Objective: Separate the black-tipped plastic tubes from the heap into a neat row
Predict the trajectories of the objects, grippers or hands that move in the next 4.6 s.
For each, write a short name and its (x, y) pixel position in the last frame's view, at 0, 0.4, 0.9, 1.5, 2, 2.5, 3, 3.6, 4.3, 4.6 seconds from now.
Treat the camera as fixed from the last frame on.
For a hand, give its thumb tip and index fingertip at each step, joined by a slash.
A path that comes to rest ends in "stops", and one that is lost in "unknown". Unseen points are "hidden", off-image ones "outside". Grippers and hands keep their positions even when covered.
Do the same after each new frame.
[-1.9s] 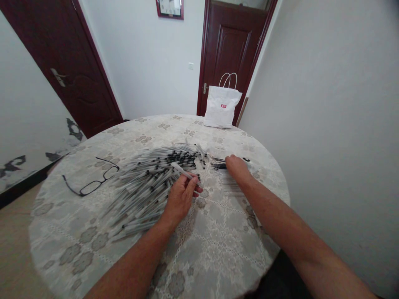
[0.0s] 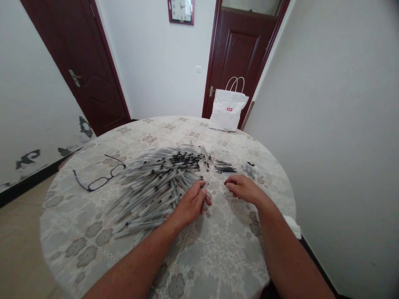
translucent plastic pen tube: (203, 189) (201, 187) (213, 183) (235, 180) (229, 180) hidden hidden hidden hidden hidden
translucent plastic pen tube: hidden hidden hidden hidden hidden hidden (188, 189) (193, 185) (201, 180) (198, 180)
left hand: (207, 190)/(210, 189) (208, 190)/(208, 189) (210, 190)/(208, 191) (202, 183)/(200, 185) (197, 179)/(195, 180) (181, 170)/(181, 172) (179, 169)/(180, 172) (182, 170)/(183, 173) (210, 185)/(210, 184) (204, 181)/(205, 181)
right hand: (229, 186)/(227, 188) (239, 151)/(238, 145) (213, 183)/(210, 182) (243, 181)/(241, 180) (235, 184)/(233, 183) (215, 195)/(206, 190) (199, 204)/(191, 197) (200, 197)/(198, 196) (222, 178)/(218, 176) (222, 180)/(217, 175)

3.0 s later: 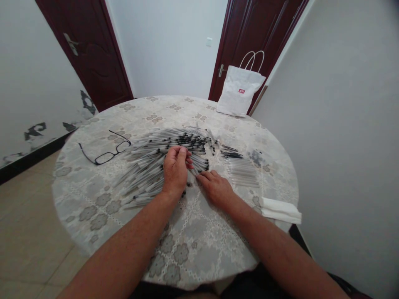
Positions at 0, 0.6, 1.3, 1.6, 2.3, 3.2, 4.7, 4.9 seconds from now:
translucent plastic pen tube: (193, 169) (197, 167) (207, 162) (204, 161) (201, 161) stops
left hand: (185, 148)/(186, 152) (189, 150)/(188, 153) (216, 167)/(216, 167) (211, 163)/(210, 163) stops
right hand: (203, 184)/(195, 177) (204, 178)/(202, 177) (230, 161)/(224, 159) (229, 163)/(223, 158) (224, 169)/(222, 160) (223, 167)/(222, 165) (221, 169)/(220, 169) (223, 167)/(219, 165)

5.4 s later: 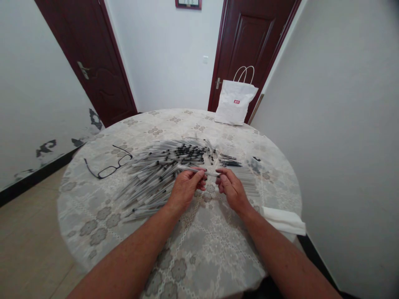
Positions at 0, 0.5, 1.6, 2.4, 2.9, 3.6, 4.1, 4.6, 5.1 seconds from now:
translucent plastic pen tube: (199, 170) (198, 171) (193, 168) (194, 168) (184, 163) (197, 168) (202, 172) (210, 181) (210, 179)
thin black pen refill: hidden hidden hidden hidden (215, 185) (232, 161) (231, 162) hidden hidden
small black pen end plug: (219, 174) (218, 175) (252, 153) hidden hidden hidden hidden hidden hidden
left hand: (205, 171)/(206, 171) (205, 171)/(205, 171) (199, 166)/(197, 171) (202, 169)/(200, 172) (191, 163)/(191, 166) (204, 172)/(204, 177) (207, 180)/(209, 170) (212, 181)/(215, 193) (213, 181)/(209, 195)
right hand: (222, 176)/(217, 172) (218, 179)/(218, 173) (252, 155)/(249, 154) (210, 183)/(206, 180) (219, 189)/(212, 188) (240, 163)/(239, 164) (242, 163)/(239, 164) (215, 176)/(212, 174) (214, 177)/(213, 182)

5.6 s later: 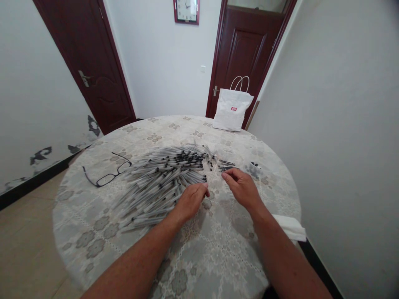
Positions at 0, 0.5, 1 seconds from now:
left hand: (208, 184)/(209, 199) (207, 185)/(208, 184) (210, 184)/(207, 180)
right hand: (224, 174)/(223, 178) (242, 150)/(241, 142) (213, 190)/(209, 188)

